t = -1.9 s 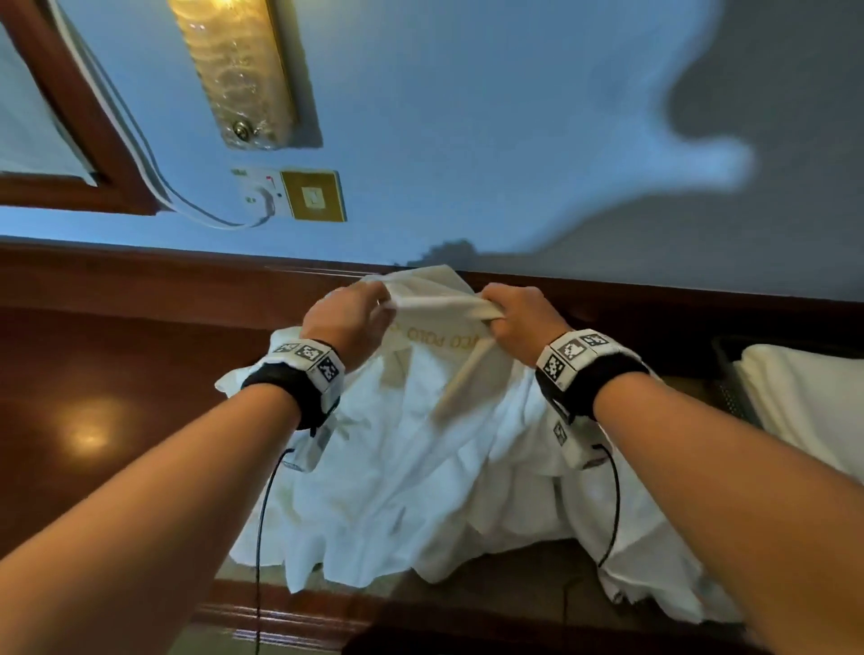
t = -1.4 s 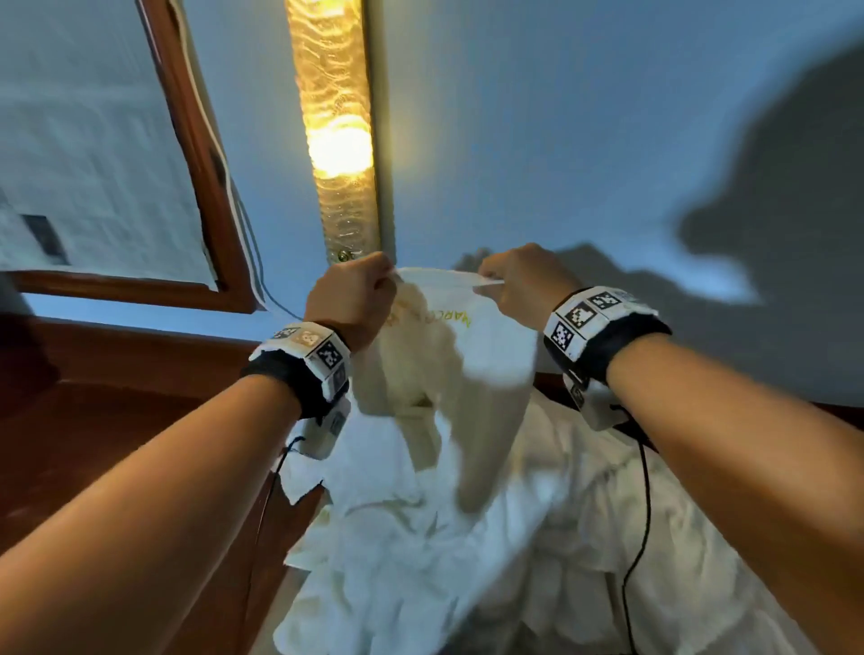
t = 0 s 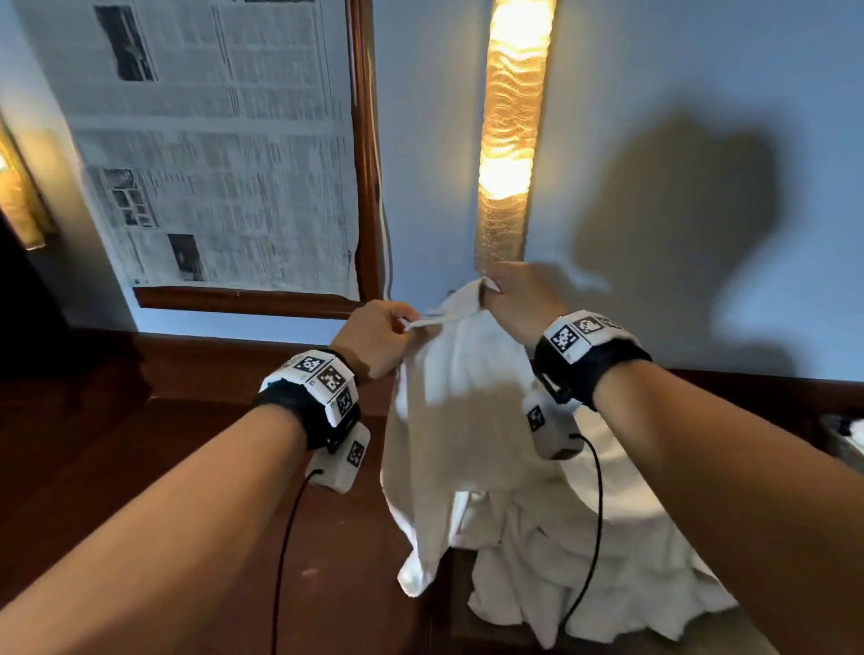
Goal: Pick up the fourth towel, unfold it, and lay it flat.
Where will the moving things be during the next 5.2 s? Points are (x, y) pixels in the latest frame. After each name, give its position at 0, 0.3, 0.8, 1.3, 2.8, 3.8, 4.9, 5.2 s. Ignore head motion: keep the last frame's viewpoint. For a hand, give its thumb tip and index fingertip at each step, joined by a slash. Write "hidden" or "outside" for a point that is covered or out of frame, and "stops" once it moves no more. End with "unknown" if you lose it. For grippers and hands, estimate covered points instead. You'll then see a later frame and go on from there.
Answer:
white towel with gold lettering: (466, 412) (469, 393) (487, 358) (506, 353) (489, 451) (323, 471) outside outside
left hand: (441, 325)/(425, 341) (426, 260)/(424, 280) (400, 221)/(401, 236) (498, 229)/(485, 265) (480, 299)/(470, 339) (238, 246)/(246, 299) outside outside
right hand: (477, 291)/(489, 305) (443, 280)/(460, 291) (608, 314)/(607, 322) (510, 232)/(520, 244) (663, 469)/(638, 469) (521, 478)/(504, 502) (185, 519)/(170, 561) (4, 337)/outside

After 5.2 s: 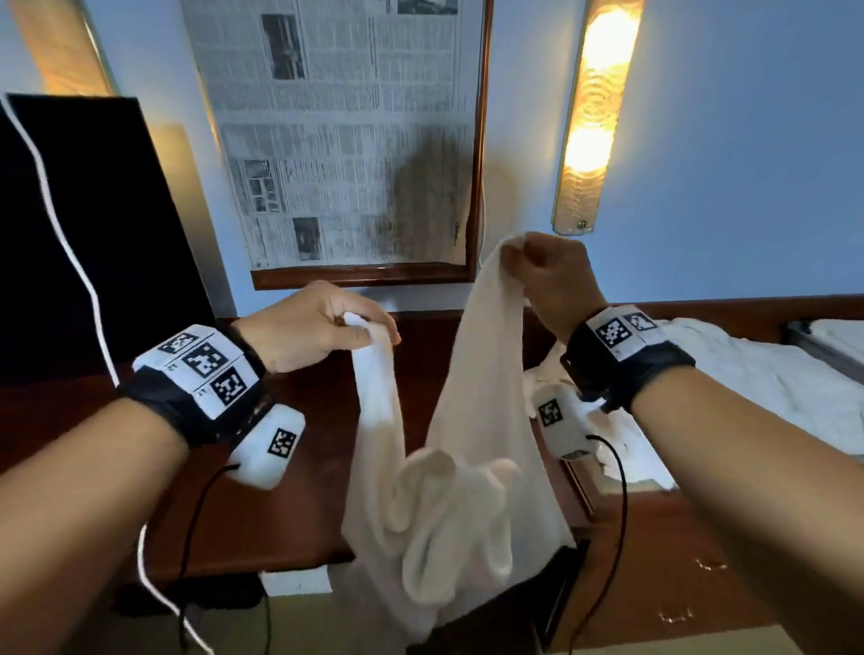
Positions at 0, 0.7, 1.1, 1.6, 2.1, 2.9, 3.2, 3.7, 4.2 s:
white towel with gold lettering: (452, 486) (435, 355) (410, 361) (381, 413) (429, 449) (434, 436) (400, 456) (394, 489) (382, 497)
left hand: (375, 340)/(398, 341) (405, 151)/(411, 143) (398, 159)/(404, 163) (389, 230)/(365, 226) (419, 279)/(429, 296) (389, 261)/(389, 286) (312, 280)/(329, 295) (349, 317)/(345, 342) (405, 343)/(406, 360)
right hand: (505, 245)/(491, 253) (421, 124)/(418, 143) (408, 138)/(409, 166) (372, 221)/(359, 240) (419, 261)/(430, 269) (476, 447)/(498, 459) (507, 489)/(517, 497) (493, 437)/(485, 434) (413, 367)/(412, 381)

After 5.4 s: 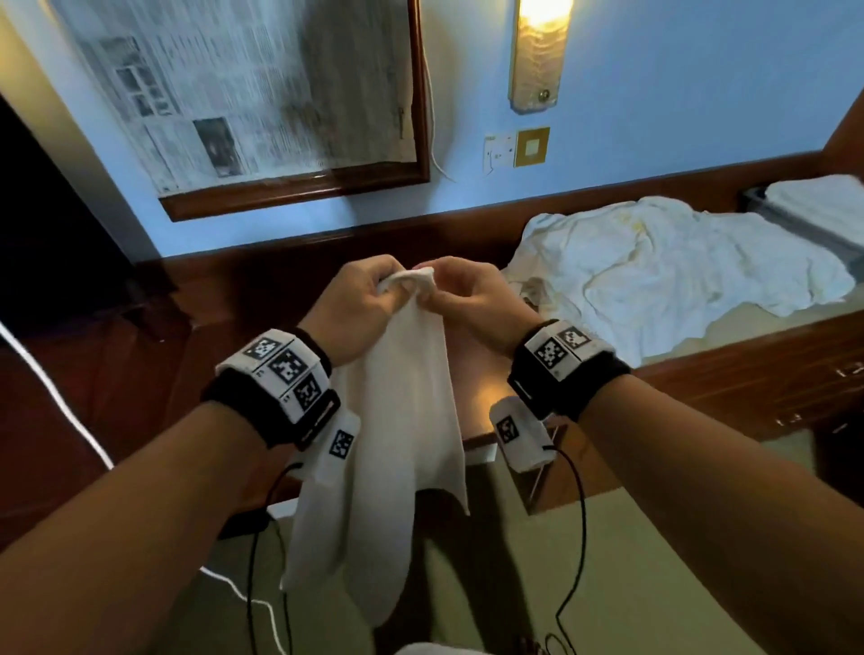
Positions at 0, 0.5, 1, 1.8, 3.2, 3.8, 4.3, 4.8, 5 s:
white towel with gold lettering: (391, 439) (423, 363) (479, 285) (440, 314) (411, 360) (450, 371) (449, 376) (428, 393) (412, 407)
left hand: (415, 277)/(417, 292) (368, 212)/(365, 216) (448, 207)/(434, 203) (395, 261)/(365, 279) (339, 384)/(321, 403) (293, 374)/(300, 370) (279, 363)/(291, 371) (280, 354)/(258, 365) (252, 364)/(248, 359)
right hand: (418, 295)/(412, 276) (391, 148)/(382, 154) (418, 10)/(406, 21) (435, 48)/(421, 54) (439, 169)/(428, 166) (517, 215)/(511, 222) (525, 238)/(522, 231) (518, 271)/(518, 260) (503, 301)/(504, 295)

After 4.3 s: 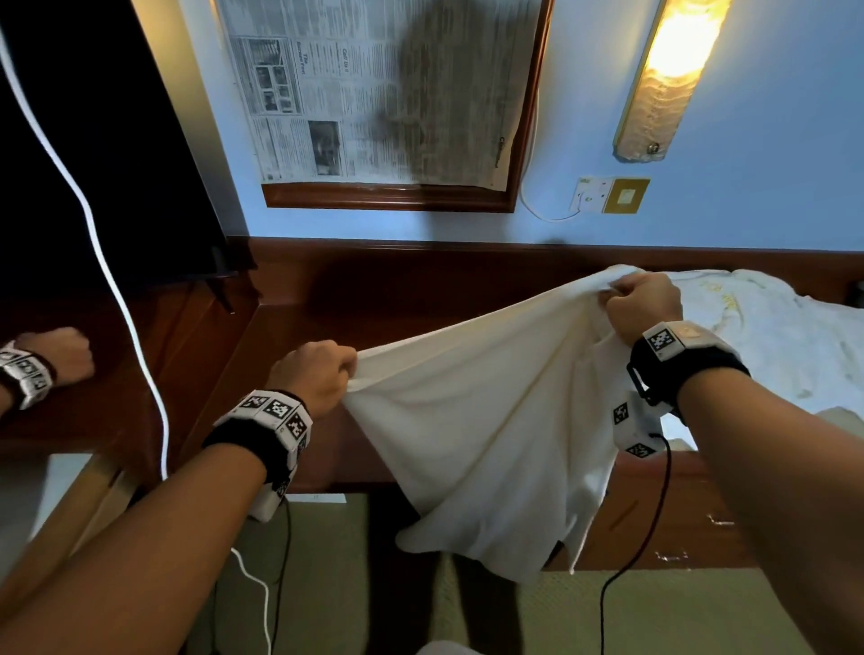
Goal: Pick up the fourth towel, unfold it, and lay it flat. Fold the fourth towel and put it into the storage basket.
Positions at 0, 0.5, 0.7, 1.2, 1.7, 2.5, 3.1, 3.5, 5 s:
white towel with gold lettering: (502, 419) (476, 431) (456, 440) (404, 497) (400, 493) (420, 350) (411, 386) (404, 377) (407, 373)
left hand: (340, 366)/(349, 376) (342, 357)/(320, 364) (313, 360)/(311, 354) (197, 416)/(202, 416) (176, 413)/(193, 406) (277, 255)/(282, 253) (362, 378)/(344, 354) (366, 412)/(349, 389) (310, 423)/(309, 406)
right hand: (612, 294)/(609, 285) (596, 326)/(597, 314) (572, 352)/(573, 345) (631, 431)/(627, 427) (632, 432)/(629, 421) (552, 269)/(558, 264) (480, 377)/(490, 358) (489, 411)/(501, 392) (468, 420)/(480, 396)

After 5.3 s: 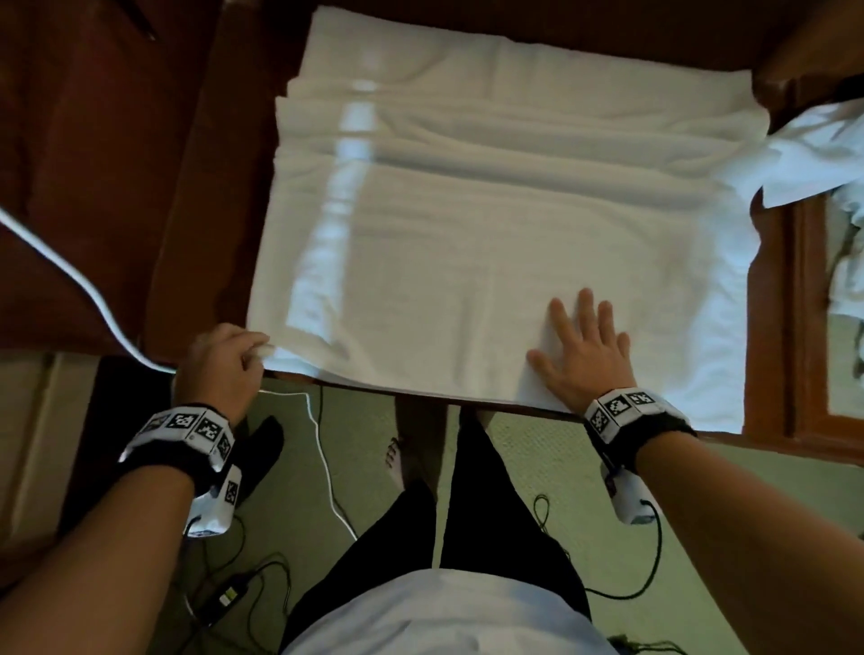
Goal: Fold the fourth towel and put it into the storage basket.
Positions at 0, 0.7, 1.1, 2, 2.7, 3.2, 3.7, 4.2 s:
white towel with gold lettering: (506, 230) (501, 246) (489, 234) (473, 223) (482, 231) (477, 232) (483, 229) (479, 237)
left hand: (247, 359)/(260, 344) (259, 371)/(241, 338) (411, 343)/(381, 291) (433, 351)/(410, 302) (434, 352)/(405, 302) (422, 351)/(384, 299) stops
right hand: (533, 352)/(557, 302) (549, 349)/(576, 304) (686, 380)/(707, 360) (601, 368)/(616, 354) (764, 418)/(772, 406) (667, 396)/(685, 377) (479, 296)/(483, 282) (719, 437)/(709, 442)

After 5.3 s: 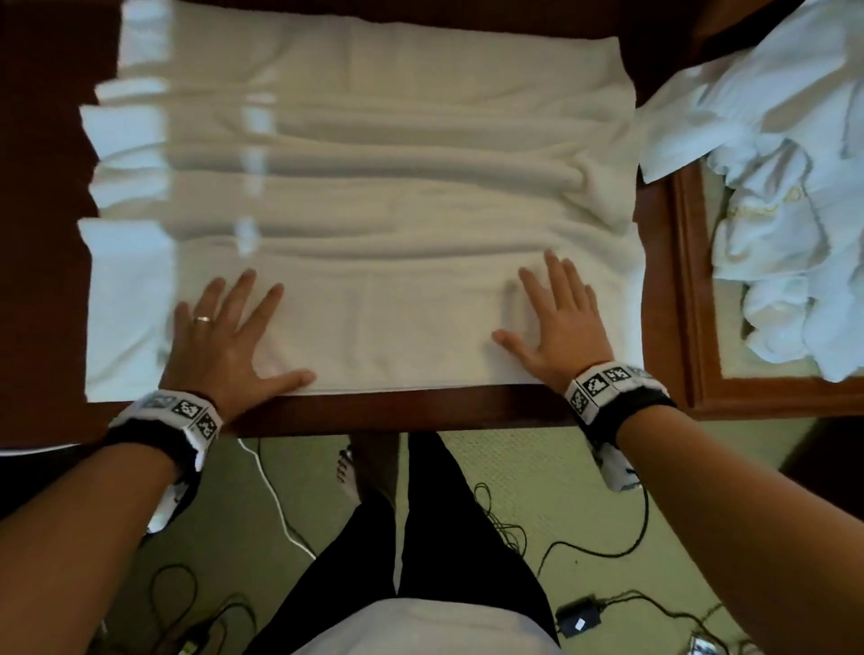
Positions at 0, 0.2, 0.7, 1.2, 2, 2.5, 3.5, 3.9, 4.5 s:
white towel with gold lettering: (367, 216) (365, 237) (374, 273) (364, 262) (378, 210) (371, 233) (363, 255) (363, 274) (373, 271)
left hand: (308, 375)/(272, 291) (302, 462)/(286, 357) (160, 459)/(180, 460) (94, 321)/(95, 346) (257, 317)/(229, 266) (333, 359)/(309, 298) (257, 344)/(218, 287) (237, 278)/(214, 260) (229, 136)/(239, 101)
right hand: (495, 331)/(523, 269) (496, 451)/(501, 358) (595, 440)/(584, 434) (638, 315)/(623, 316) (503, 292)/(518, 247) (370, 367)/(371, 310) (449, 345)/(466, 284) (483, 285)/(490, 262) (523, 127)/(524, 85)

